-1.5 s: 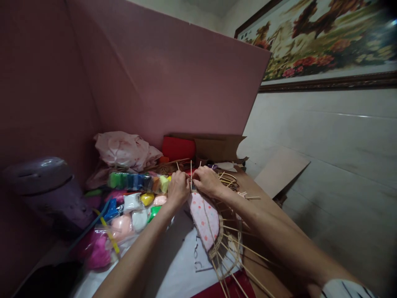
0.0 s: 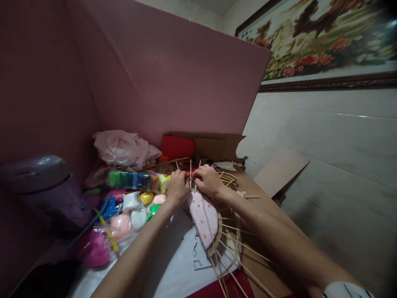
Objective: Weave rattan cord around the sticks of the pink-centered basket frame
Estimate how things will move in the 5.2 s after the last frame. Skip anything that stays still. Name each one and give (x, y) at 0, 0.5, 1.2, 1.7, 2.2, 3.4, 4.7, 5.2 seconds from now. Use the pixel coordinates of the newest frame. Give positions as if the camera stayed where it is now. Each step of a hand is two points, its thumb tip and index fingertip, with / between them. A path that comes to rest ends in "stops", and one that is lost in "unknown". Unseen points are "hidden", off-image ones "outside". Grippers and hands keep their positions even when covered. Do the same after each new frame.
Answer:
pink-centered basket frame with sticks: (207, 219) (207, 218) (209, 218) (210, 200) (238, 223) (233, 219) (234, 220) (230, 196)
tan rattan cord: (194, 177) (213, 185) (252, 235) (283, 227) (258, 180) (246, 171) (252, 177) (252, 185)
left hand: (187, 178)/(190, 180) (181, 169)/(180, 168) (203, 198)/(199, 199) (201, 177)/(192, 174) (236, 189)/(232, 183) (234, 183)/(219, 148) (238, 180)/(224, 153) (229, 152)/(220, 141)
right hand: (196, 179)/(193, 179) (218, 186)/(214, 187) (260, 240)/(263, 258) (298, 235)/(284, 237) (263, 183)/(259, 195) (246, 175)/(250, 178) (251, 178)/(256, 183) (255, 182)/(258, 192)

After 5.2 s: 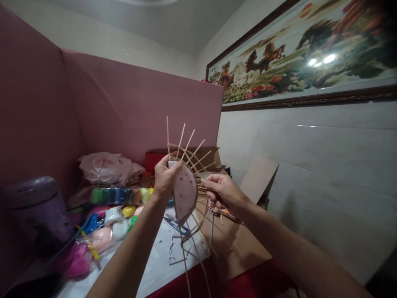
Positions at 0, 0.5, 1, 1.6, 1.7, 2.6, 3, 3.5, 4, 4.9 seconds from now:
pink-centered basket frame with sticks: (188, 192) (170, 167) (163, 191) (170, 207) (170, 207) (173, 209) (171, 208) (170, 207) stops
tan rattan cord: (202, 182) (209, 202) (240, 208) (258, 204) (259, 204) (201, 175) (209, 168) (221, 154) (226, 148) (213, 185)
left hand: (184, 161)/(180, 154) (159, 141)/(153, 135) (162, 163)/(161, 151) (171, 175)/(169, 158) (172, 177)/(170, 159) (178, 175)/(176, 156) (176, 174)/(175, 155) (175, 174)/(174, 154) stops
right hand: (203, 179)/(208, 187) (212, 200)/(216, 209) (243, 211)/(246, 220) (264, 207)/(269, 216) (265, 208)/(272, 218) (204, 178)/(206, 182) (216, 168)/(217, 172) (226, 152)/(228, 156) (230, 143)/(232, 147) (222, 187)/(215, 189)

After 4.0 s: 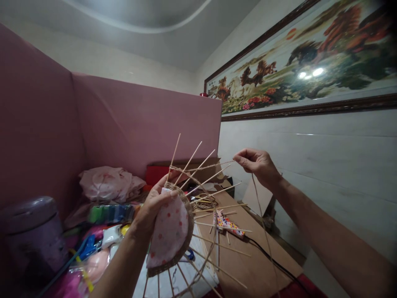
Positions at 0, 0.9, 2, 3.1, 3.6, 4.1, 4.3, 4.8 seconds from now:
pink-centered basket frame with sticks: (175, 229) (173, 227) (170, 225) (169, 225) (168, 224) (166, 222) stops
tan rattan cord: (230, 161) (218, 202) (234, 191) (222, 219) (216, 217) (234, 206) (239, 206) (229, 216)
left hand: (179, 192)/(175, 169) (177, 191)/(175, 169) (171, 191)/(167, 169) (170, 190)/(167, 168) (168, 190)/(166, 169) (166, 189)/(161, 169) (166, 189)/(162, 168) (163, 188)/(160, 170)
right hand: (233, 157)/(235, 161) (228, 204)/(221, 206) (243, 192)/(239, 194) (229, 227)/(227, 226) (224, 226)/(219, 224) (241, 211)/(238, 212) (248, 210)/(245, 213) (236, 224)/(234, 224)

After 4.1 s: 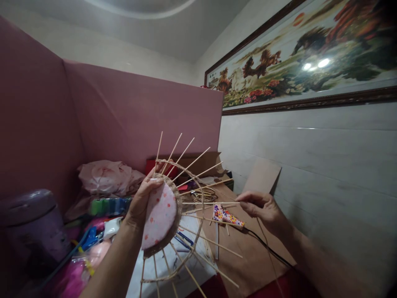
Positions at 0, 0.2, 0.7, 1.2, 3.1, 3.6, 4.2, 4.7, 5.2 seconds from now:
pink-centered basket frame with sticks: (165, 214) (165, 214) (165, 214) (168, 209) (167, 224) (169, 224) (170, 226) stops
tan rattan cord: (233, 199) (239, 199) (228, 209) (207, 226) (190, 262) (192, 205) (193, 205) (190, 200) (182, 196)
left hand: (164, 183)/(160, 162) (165, 182)/(160, 162) (162, 181)/(159, 163) (161, 179)/(159, 165) (145, 204)/(131, 199) (171, 191)/(173, 194) (173, 194)/(173, 195) stops
right hand: (240, 204)/(237, 205) (247, 203)/(245, 205) (235, 217)/(233, 217) (214, 231)/(209, 227) (193, 266)/(188, 276) (192, 205)/(194, 212) (195, 205)/(196, 212) (192, 200)/(191, 205) (185, 196)/(183, 199)

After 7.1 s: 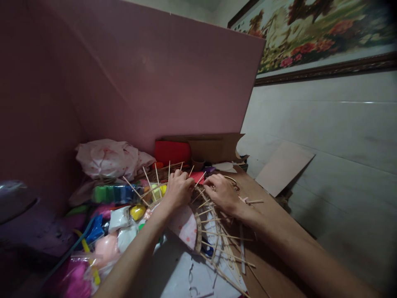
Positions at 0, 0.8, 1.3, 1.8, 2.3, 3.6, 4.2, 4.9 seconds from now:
tan rattan cord: (203, 188) (234, 243) stops
floral-patterned hot glue gun: (244, 201) (248, 213) (279, 198) (230, 174) (218, 183) stops
right hand: (207, 186)/(205, 189) (258, 226)/(252, 212) (286, 210)/(281, 195) (230, 180)/(234, 190) (212, 179)/(212, 191) (209, 180)/(212, 192) (210, 180)/(212, 192) (212, 178)/(213, 190)

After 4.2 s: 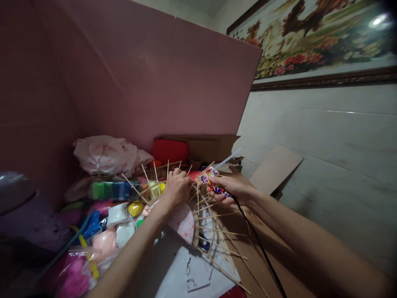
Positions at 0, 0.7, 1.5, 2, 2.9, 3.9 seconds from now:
tan rattan cord: (229, 237) (229, 237) (229, 237) (229, 237) (195, 187) (195, 187)
floral-patterned hot glue gun: (213, 182) (214, 181) (262, 203) (242, 204) stops
right hand: (208, 178)/(210, 190) (210, 176)/(211, 187) (268, 211)/(260, 200) (246, 211)/(241, 203) (198, 187)/(197, 187) (196, 185)/(196, 187)

